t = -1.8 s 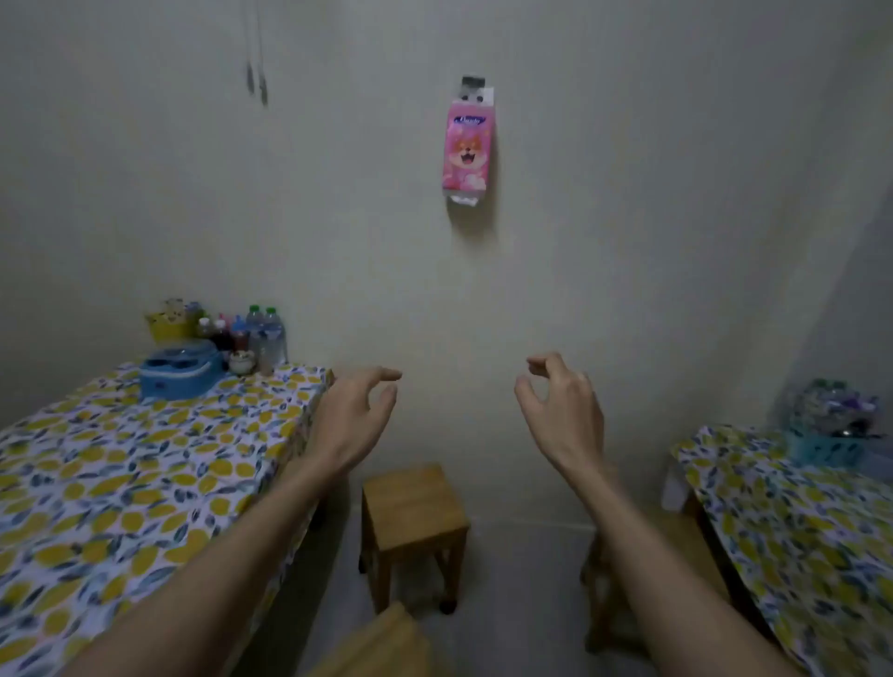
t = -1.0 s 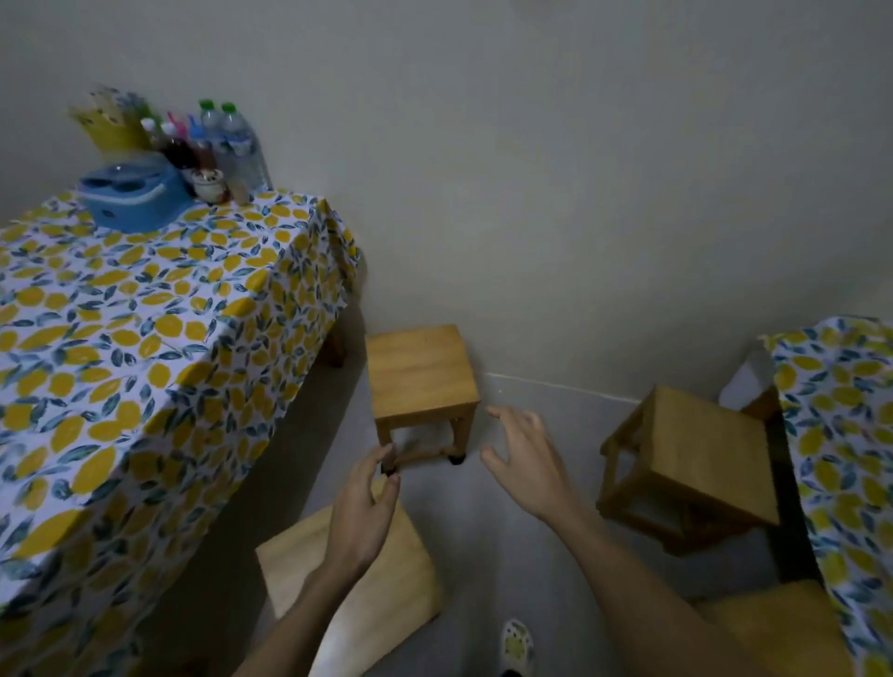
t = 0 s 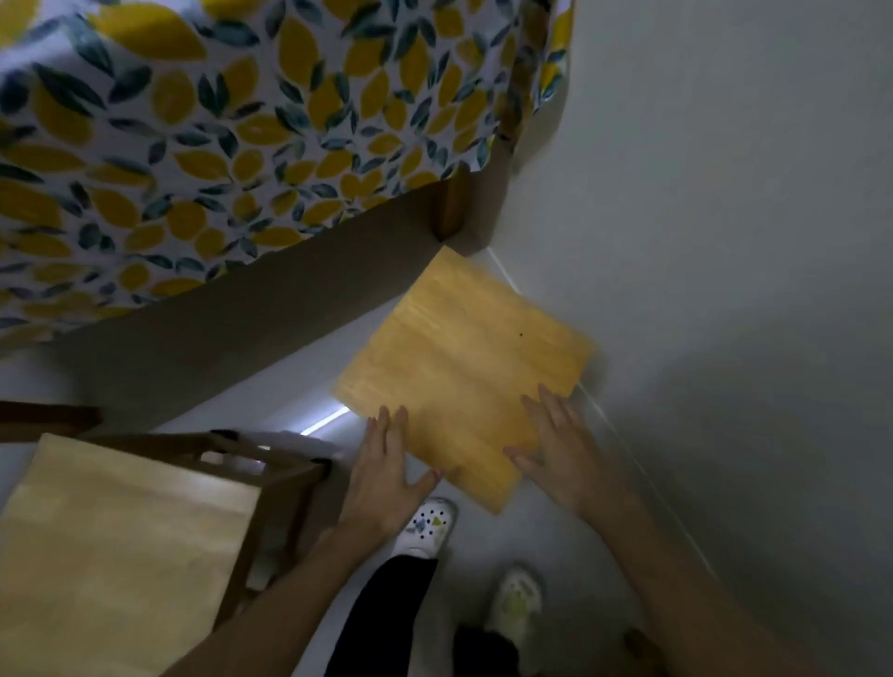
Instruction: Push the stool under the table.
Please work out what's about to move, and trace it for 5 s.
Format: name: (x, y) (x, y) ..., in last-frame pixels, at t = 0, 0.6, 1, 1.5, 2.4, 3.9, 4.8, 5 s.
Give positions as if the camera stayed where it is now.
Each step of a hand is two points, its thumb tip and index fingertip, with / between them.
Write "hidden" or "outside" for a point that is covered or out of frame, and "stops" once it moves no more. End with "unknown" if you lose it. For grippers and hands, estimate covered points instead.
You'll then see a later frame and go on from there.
wooden stool with casters: (467, 374) (464, 374) (434, 318) (383, 226) (396, 230) stops
wooden stool with casters: (133, 551) (133, 551) (133, 551) (133, 551) (133, 551) (19, 499) outside outside
left hand: (446, 464)/(396, 402) (468, 473)/(406, 404) (428, 398)/(371, 332) (356, 276)/(311, 213) (221, 422)/(168, 400) (50, 603)/outside (33, 481)/outside (38, 478)/outside
right hand: (507, 443)/(524, 389) (511, 446)/(515, 392) (471, 372)/(476, 320) (397, 251)/(410, 216) (305, 401)/(312, 348) (76, 582)/(82, 473) (72, 446)/(44, 370) (67, 445)/(42, 366)

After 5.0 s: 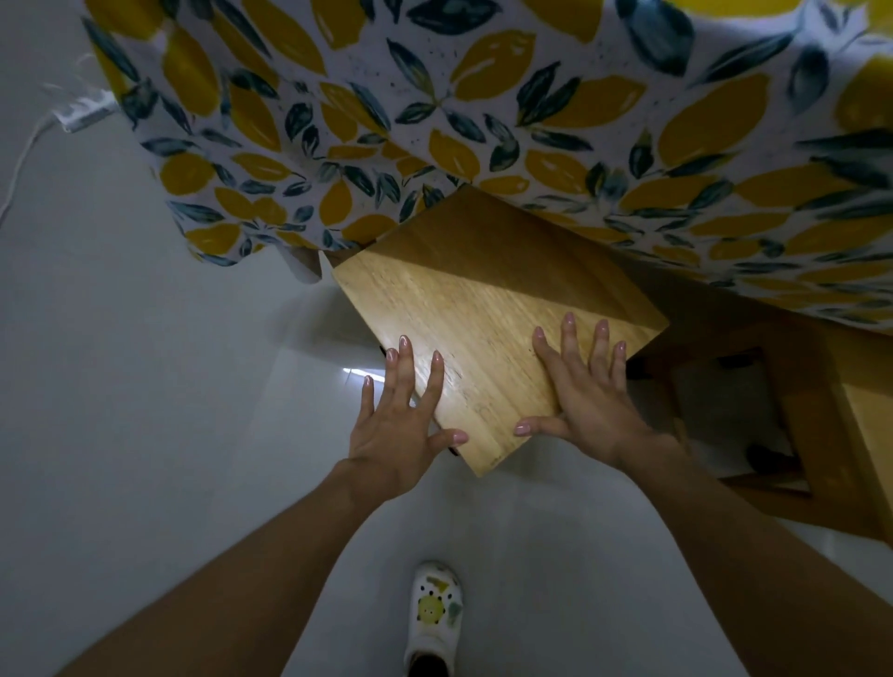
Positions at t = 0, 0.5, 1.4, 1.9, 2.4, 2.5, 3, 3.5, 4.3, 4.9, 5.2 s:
wooden stool with casters: (495, 318) (480, 280) hidden hidden hidden hidden hidden hidden hidden hidden hidden
left hand: (461, 427)/(436, 353) (312, 280)/(326, 266) unknown
right hand: (511, 426)/(541, 328) (404, 256)/(459, 209) unknown

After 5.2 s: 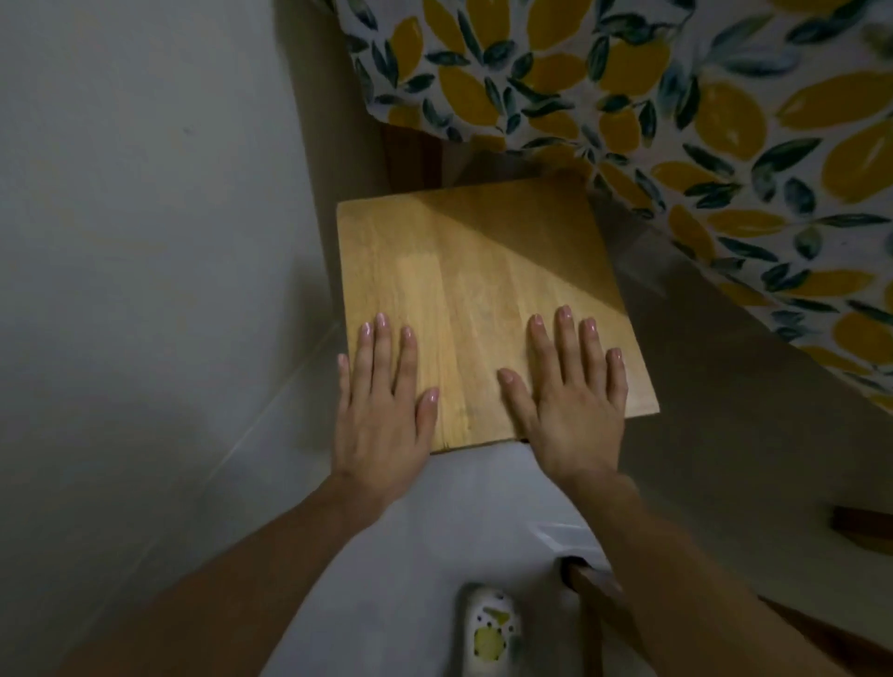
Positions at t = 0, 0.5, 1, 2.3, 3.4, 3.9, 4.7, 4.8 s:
wooden stool with casters: (486, 310) (505, 235) (490, 268) (490, 268) (490, 268) (490, 268) (517, 245) (517, 247)
wooden stool with casters: (754, 635) (754, 635) (754, 635) outside outside outside (728, 399) (728, 399)
left hand: (427, 387)/(403, 335) (472, 277)/(441, 237) (478, 450)/(458, 398) outside outside outside (401, 251)/(441, 174) (401, 254)/(442, 175)
right hand: (511, 370)/(541, 319) (544, 261)/(565, 217) (620, 444)/(655, 387) outside outside outside (397, 304)/(481, 256) (397, 306)/(478, 256)

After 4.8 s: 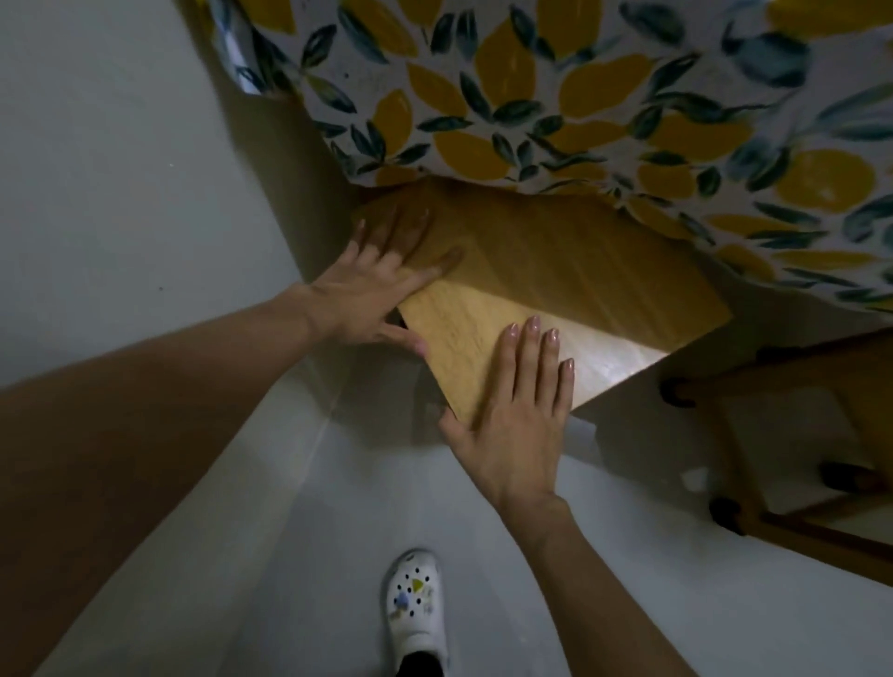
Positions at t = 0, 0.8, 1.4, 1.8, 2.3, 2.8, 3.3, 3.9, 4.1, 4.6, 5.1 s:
wooden stool with casters: (537, 286) (527, 354) (520, 299) (518, 293) (469, 322) stops
wooden stool with casters: (809, 440) (809, 440) (809, 440) (809, 440) (809, 440) outside outside outside outside outside outside
left hand: (432, 346)/(456, 247) (499, 473)/(452, 397) (487, 372)/(450, 289) (488, 342)/(457, 261) (587, 403)/(571, 328) outside outside outside outside outside outside
right hand: (443, 406)/(518, 331) (567, 545)/(568, 426) (524, 416)/(571, 321) (522, 386)/(571, 295) (640, 436)/(706, 367) outside outside outside outside outside outside

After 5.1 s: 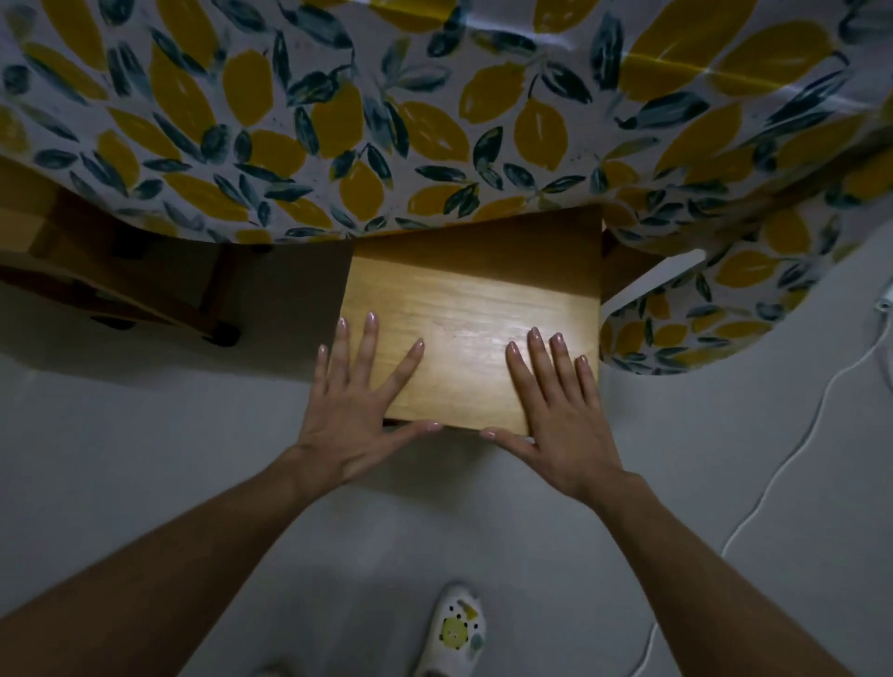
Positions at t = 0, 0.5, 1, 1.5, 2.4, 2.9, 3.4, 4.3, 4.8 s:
wooden stool with casters: (472, 321) (502, 278) (504, 285) (505, 285) (496, 324) (496, 324) hidden hidden hidden
left hand: (437, 420)/(415, 338) (473, 338)/(458, 265) stops
right hand: (486, 426)/(517, 346) (519, 345)/(548, 278) stops

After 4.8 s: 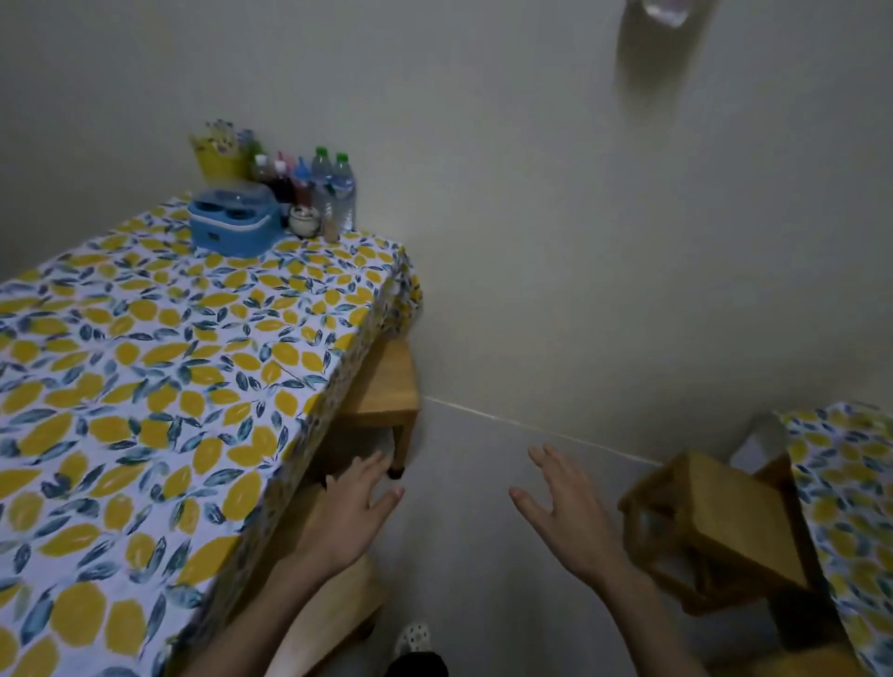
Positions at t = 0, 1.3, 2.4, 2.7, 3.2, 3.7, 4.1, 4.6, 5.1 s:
wooden stool with casters: (380, 391) (388, 353) (391, 384) (411, 383) (408, 375) (391, 356) (392, 356) (353, 387) (353, 387)
wooden stool with casters: (318, 600) (318, 600) (318, 600) (318, 600) (318, 600) (318, 600) (318, 600) (318, 600) (274, 596)
left hand: (400, 482)/(393, 449) (396, 377)/(371, 381) (406, 410)/(383, 410) (434, 409)/(418, 405) (428, 400)/(401, 401) (406, 380)/(380, 377) (404, 380)/(379, 375) (395, 411)/(375, 406) (308, 629)/(271, 638)
right hand: (509, 487)/(531, 445) (411, 390)/(395, 368) (428, 418)/(400, 394) (455, 386)/(422, 379) (440, 383)/(414, 364) (419, 365)/(393, 345) (418, 367)/(392, 345) (413, 396)/(399, 371) (365, 613)/(325, 574)

